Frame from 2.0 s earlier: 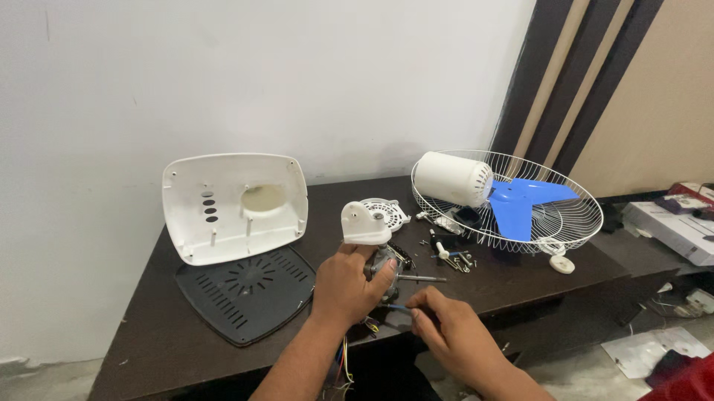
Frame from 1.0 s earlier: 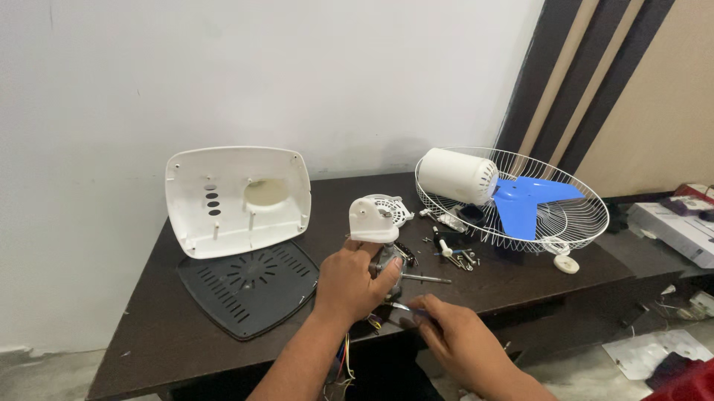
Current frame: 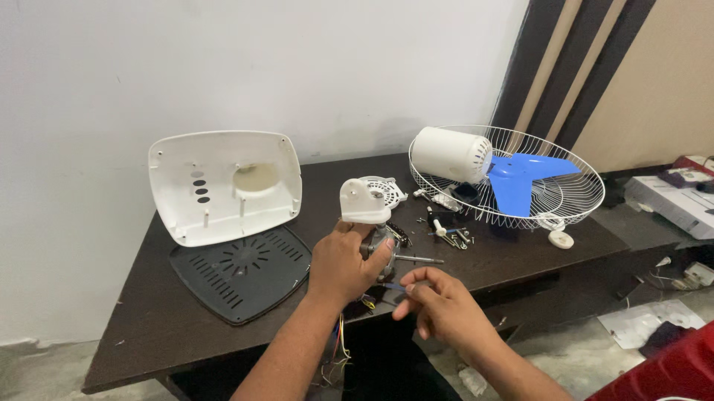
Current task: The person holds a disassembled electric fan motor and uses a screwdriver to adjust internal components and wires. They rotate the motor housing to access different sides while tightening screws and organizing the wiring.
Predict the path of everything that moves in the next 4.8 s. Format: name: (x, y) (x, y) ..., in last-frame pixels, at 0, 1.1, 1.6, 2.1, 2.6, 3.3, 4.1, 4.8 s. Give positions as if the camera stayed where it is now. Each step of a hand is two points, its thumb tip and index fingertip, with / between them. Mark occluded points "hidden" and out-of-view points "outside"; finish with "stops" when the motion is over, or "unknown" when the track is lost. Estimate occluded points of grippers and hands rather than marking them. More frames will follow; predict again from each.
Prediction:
right hand: (410, 285)/(404, 287) (407, 301)/(402, 287) (403, 304)/(397, 289) (399, 291)/(396, 307) (421, 296)/(405, 294) (405, 302)/(402, 291) (408, 303)/(411, 293) (403, 305)/(404, 295)

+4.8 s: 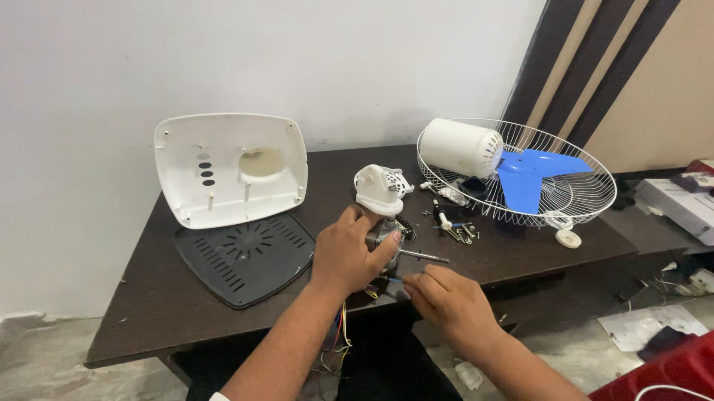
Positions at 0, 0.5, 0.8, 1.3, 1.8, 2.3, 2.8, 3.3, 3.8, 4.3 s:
right hand: (408, 292)/(409, 282) (411, 281)/(404, 290) (414, 286)/(413, 288) (407, 296)/(401, 274) (411, 282)/(398, 292) (409, 288)/(406, 278) (405, 281)/(401, 278) (404, 275)/(400, 285) (405, 294)/(406, 289) (413, 299)/(406, 278)

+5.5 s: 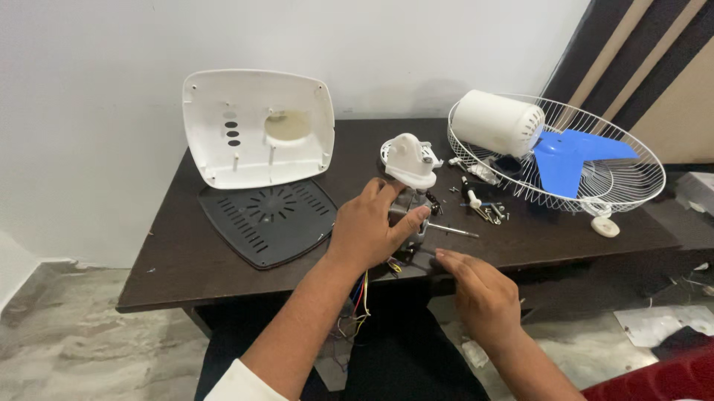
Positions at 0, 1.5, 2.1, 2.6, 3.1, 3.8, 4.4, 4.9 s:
small blue screwdriver: (430, 253) (425, 257) (418, 265) (416, 263) (412, 269) (425, 276) (412, 262) (406, 267)
right hand: (459, 266)/(442, 254) (438, 256)/(429, 259) (431, 264)/(418, 263) (420, 275)/(424, 266) (423, 268)/(417, 272) (418, 274)/(419, 261) (422, 268)/(418, 267) (421, 270)/(412, 276)

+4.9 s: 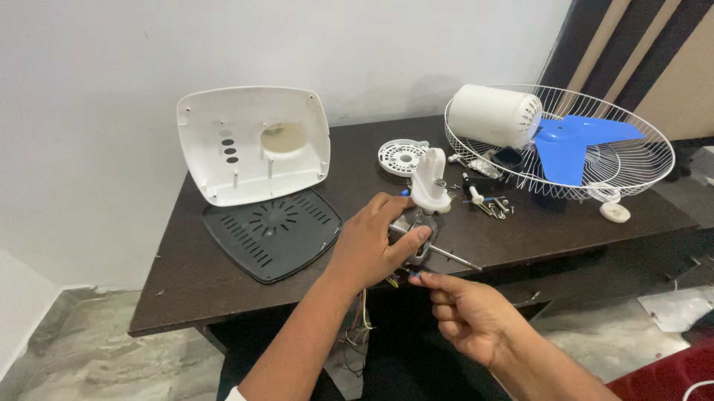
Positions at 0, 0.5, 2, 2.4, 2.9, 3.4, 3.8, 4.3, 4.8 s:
metal fan motor with white bracket and wires: (412, 235) (410, 235) (397, 391) outside outside outside outside outside outside
small blue screwdriver: (413, 274) (423, 285) (406, 379) (422, 392) (411, 398) (397, 397) (397, 393) outside outside
left hand: (427, 231)/(410, 204) (424, 230)/(407, 203) (407, 329)/(417, 370) (395, 342)/(413, 379) (381, 362)/(390, 367) outside/(402, 371) outside/(402, 374) outside/(407, 375) outside/(410, 378)
right hand: (429, 276)/(420, 283) (422, 288)/(423, 288) (418, 386)/(416, 370) (430, 383)/(428, 375) outside outside/(407, 392) (423, 395)/(406, 388) outside/(408, 393) outside/(452, 398)

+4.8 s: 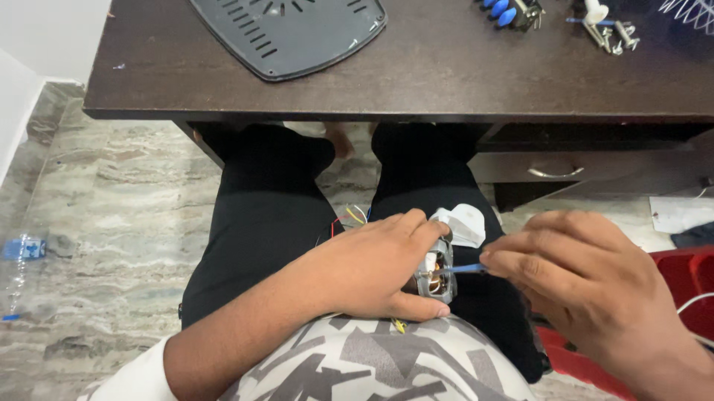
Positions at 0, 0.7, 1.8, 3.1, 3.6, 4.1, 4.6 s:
metal fan motor with white bracket and wires: (426, 271) (440, 272) (424, 268) (401, 261) (399, 260) (399, 262) (396, 255)
small blue screwdriver: (469, 268) (476, 315) (449, 292) (447, 281) (440, 275) (434, 274) (431, 266)
left hand: (444, 316)/(439, 228) (443, 329)/(461, 235) (443, 325)/(451, 234) (393, 303)/(415, 214) (391, 297)/(412, 202) (390, 296)/(411, 201) (389, 286)/(416, 206)
right hand: (509, 284)/(496, 257) (507, 337)/(496, 330) (494, 323)/(469, 289) (469, 294)/(461, 266) (449, 289)/(457, 269) (449, 284)/(451, 264) (462, 289)/(448, 264)

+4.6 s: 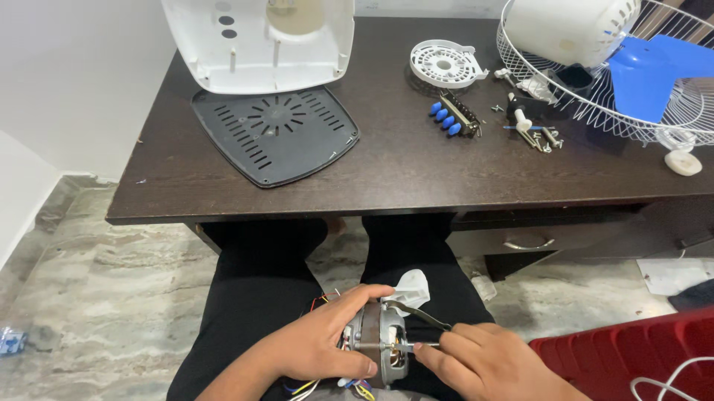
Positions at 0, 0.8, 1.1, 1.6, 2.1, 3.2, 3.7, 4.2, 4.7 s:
small blue screwdriver: (408, 349) (413, 359) (422, 365) (418, 358) (421, 368) (409, 360) (422, 371) (400, 361) (416, 363)
left hand: (370, 372)/(392, 291) (372, 384)/(393, 298) (383, 386)/(388, 284) (393, 384)/(386, 288) (396, 387)/(392, 291) (391, 386)/(391, 294) stops
right hand: (438, 370)/(423, 345) (428, 355)/(430, 368) (438, 371)/(441, 371) (445, 382)/(435, 358) (436, 379)/(431, 388) (444, 376)/(415, 353) (419, 384)/(414, 369) (436, 390)/(408, 352) (429, 364)/(415, 372)

